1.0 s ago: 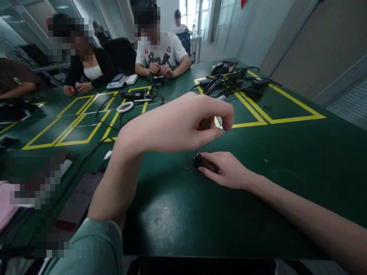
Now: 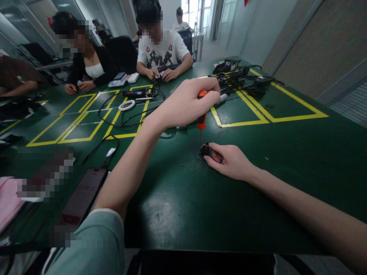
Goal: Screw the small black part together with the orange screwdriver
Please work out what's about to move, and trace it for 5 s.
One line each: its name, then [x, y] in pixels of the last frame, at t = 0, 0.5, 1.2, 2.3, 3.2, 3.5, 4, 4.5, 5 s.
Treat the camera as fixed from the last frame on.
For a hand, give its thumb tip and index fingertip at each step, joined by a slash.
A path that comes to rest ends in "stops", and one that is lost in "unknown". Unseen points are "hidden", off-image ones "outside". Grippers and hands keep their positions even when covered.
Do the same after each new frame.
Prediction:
orange and black screwdriver: [202, 119] [207, 120] [201, 121] [196, 115] [201, 117] [204, 119] [207, 116] [208, 116] [210, 117]
left hand: [219, 96]/[215, 108] [218, 82]/[218, 107] [224, 90]/[225, 114] [200, 123]/[210, 116] [204, 120]/[219, 118] [207, 123]/[224, 118] [209, 119]/[224, 118] [212, 114]/[221, 119] [211, 118]/[225, 121]

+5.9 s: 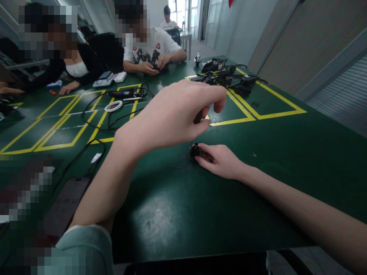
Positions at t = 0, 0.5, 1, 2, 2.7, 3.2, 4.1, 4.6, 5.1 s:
left hand: [205, 119]/[216, 121] [201, 120]/[220, 111] [200, 119]/[223, 111] [206, 118]/[220, 110] [203, 117]/[221, 117] [208, 117]/[222, 118] [206, 120]/[224, 117] [205, 122]/[223, 121] [203, 120]/[221, 122]
right hand: [196, 158]/[194, 156] [196, 158]/[194, 155] [196, 158]/[194, 156] [195, 159]/[193, 155] [195, 159]/[194, 157] [195, 160]/[191, 153] [158, 207]/[170, 204] [196, 160]/[194, 148] [194, 158]/[193, 152]

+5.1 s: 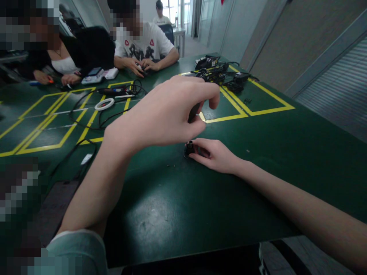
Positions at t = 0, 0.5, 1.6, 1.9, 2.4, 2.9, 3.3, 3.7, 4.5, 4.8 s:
left hand: [197, 116]/[214, 119] [195, 116]/[211, 114] [193, 116]/[210, 113] [199, 113]/[212, 113] [194, 117]/[209, 114] [198, 112]/[215, 113] [197, 114]/[215, 113] [198, 113]/[214, 115] [197, 114]/[214, 111] [197, 114]/[220, 107]

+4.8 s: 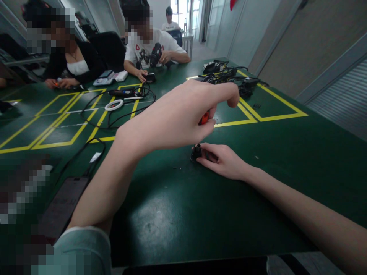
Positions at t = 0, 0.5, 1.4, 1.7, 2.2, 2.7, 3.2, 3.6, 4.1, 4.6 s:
left hand: [207, 117]/[231, 112] [208, 119]/[232, 110] [205, 123]/[226, 115] [206, 121]/[226, 115] [206, 121]/[227, 117] [209, 115]/[230, 107] [205, 121]/[230, 111] [204, 116]/[226, 109] [201, 123]/[228, 112] [206, 121]/[226, 118]

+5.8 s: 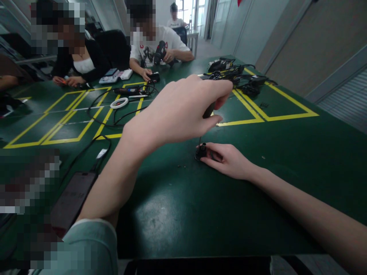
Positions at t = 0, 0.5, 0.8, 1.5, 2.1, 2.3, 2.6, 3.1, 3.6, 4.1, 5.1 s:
orange and black screwdriver: [209, 113] [215, 105] [198, 96] [185, 137] [185, 137] [182, 139] [181, 140] [179, 140] [179, 140] [185, 138] [185, 138]
small black plastic housing: [201, 151] [201, 151] [201, 151] [202, 147] [210, 157] [192, 174] [193, 167] [194, 167] [198, 169] [225, 178] hidden
metal shaft with round bearing base: [198, 156] [198, 156] [198, 156] [199, 153] [200, 153] [200, 153] [200, 153] [200, 153] [200, 153] [200, 152] [211, 154]
left hand: [211, 117]/[216, 112] [230, 106]/[235, 99] [218, 77]/[217, 71] [188, 140]/[192, 131] [191, 139]/[194, 132] [191, 139]/[195, 132] [192, 139]/[196, 132] [192, 139]/[196, 132] [192, 140]/[195, 132] [191, 157]/[202, 150] [188, 144]/[185, 144]
right hand: [200, 159]/[201, 156] [200, 159]/[201, 156] [200, 159]/[199, 156] [200, 155]/[197, 150] [203, 165]/[202, 168] [185, 180]/[202, 187] [190, 166]/[202, 182] [194, 163]/[205, 179] [203, 170]/[198, 170] [237, 184]/[230, 187] [203, 159]/[203, 153]

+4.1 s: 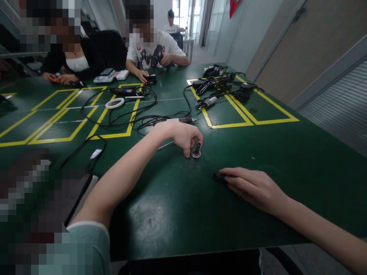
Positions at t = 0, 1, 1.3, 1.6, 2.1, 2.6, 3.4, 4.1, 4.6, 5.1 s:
small black plastic housing: [218, 177] hidden hidden hidden hidden hidden [290, 148] stops
metal shaft with round bearing base: [196, 152] [206, 155] [194, 157] [188, 156] [223, 141] [285, 137] [283, 138] [283, 138] [283, 138] [288, 139]
left hand: [187, 157]/[197, 151] [184, 145]/[181, 145] [168, 167]/[174, 153] [180, 165]/[177, 158] [194, 156]/[194, 158] [216, 151]/[218, 154] [183, 132]/[178, 138] stops
right hand: [230, 183]/[223, 186] [198, 160]/[198, 154] [182, 164]/[184, 155] [177, 164]/[179, 156] [211, 147]/[213, 144] [265, 139]/[273, 133] [171, 157]/[174, 157] [258, 145]/[260, 148] [285, 123]/[293, 121] [281, 129]/[289, 130]

